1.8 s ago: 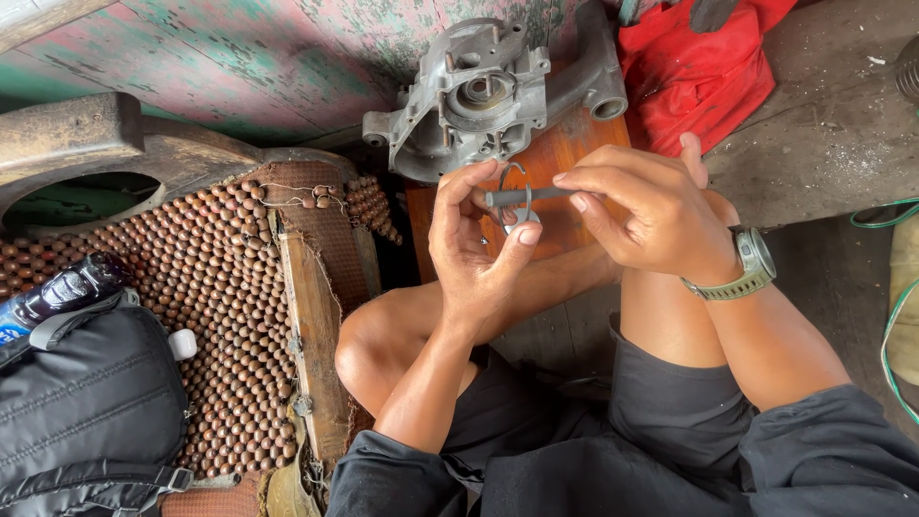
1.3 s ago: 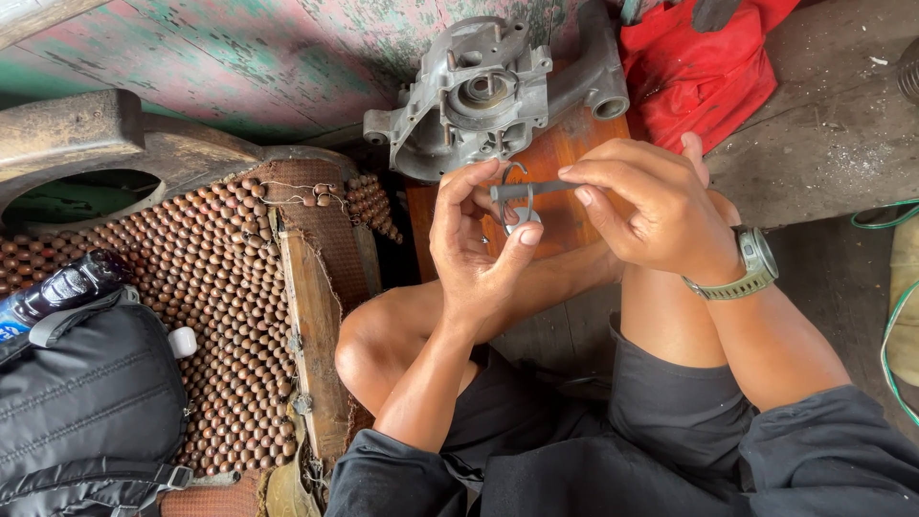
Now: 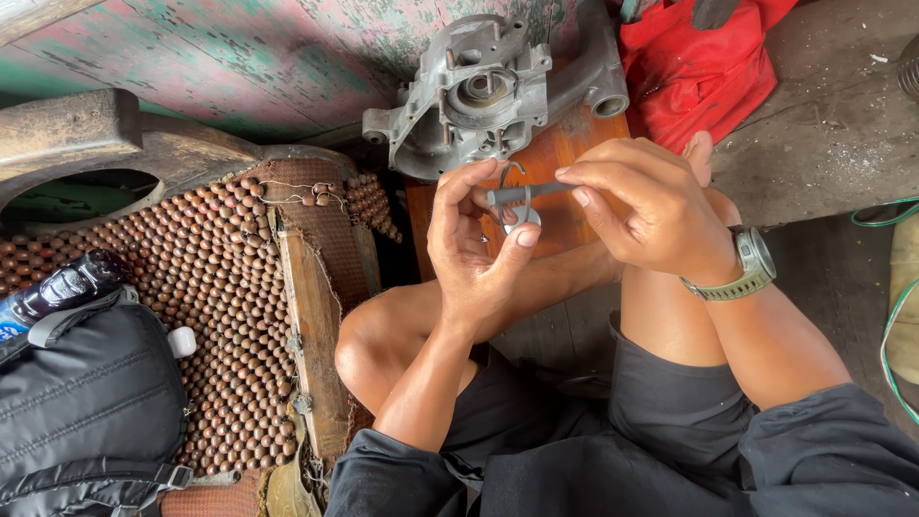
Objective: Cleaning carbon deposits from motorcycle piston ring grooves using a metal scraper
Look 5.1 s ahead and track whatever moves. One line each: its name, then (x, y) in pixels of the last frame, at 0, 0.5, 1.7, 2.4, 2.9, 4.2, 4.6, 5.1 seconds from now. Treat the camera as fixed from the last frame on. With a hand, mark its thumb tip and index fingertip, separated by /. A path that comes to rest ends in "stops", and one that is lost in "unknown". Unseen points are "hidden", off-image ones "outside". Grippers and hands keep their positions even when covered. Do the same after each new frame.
dark flat metal scraper: (536, 191) (536, 189) (545, 175) (545, 172) (543, 175) (526, 188) stops
left hand: (538, 224)/(493, 165) (534, 226)/(491, 165) (535, 224)/(490, 164) (535, 224)/(490, 164) (548, 225)/(486, 159) (548, 224)/(464, 167) (551, 221)/(460, 157) (556, 223)/(451, 158)
right hand: (578, 184)/(559, 178) (575, 184)/(556, 177) (585, 180)/(577, 172) (586, 176)/(578, 170) (579, 178)/(571, 172) (557, 196)/(546, 189) (564, 198)/(553, 189) (554, 201)/(544, 194)

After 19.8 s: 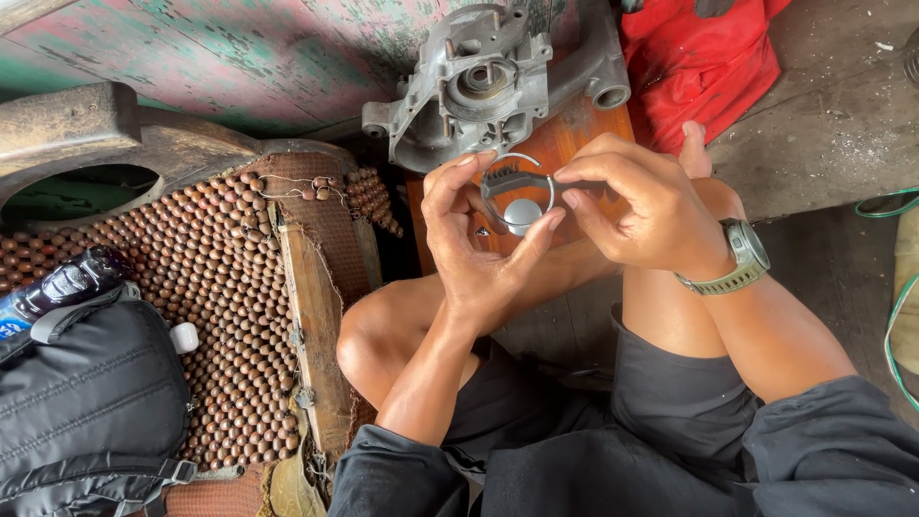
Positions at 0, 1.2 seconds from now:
dark flat metal scraper: (537, 181) (552, 163)
right hand: (565, 186)/(558, 180) (574, 170)/(566, 157)

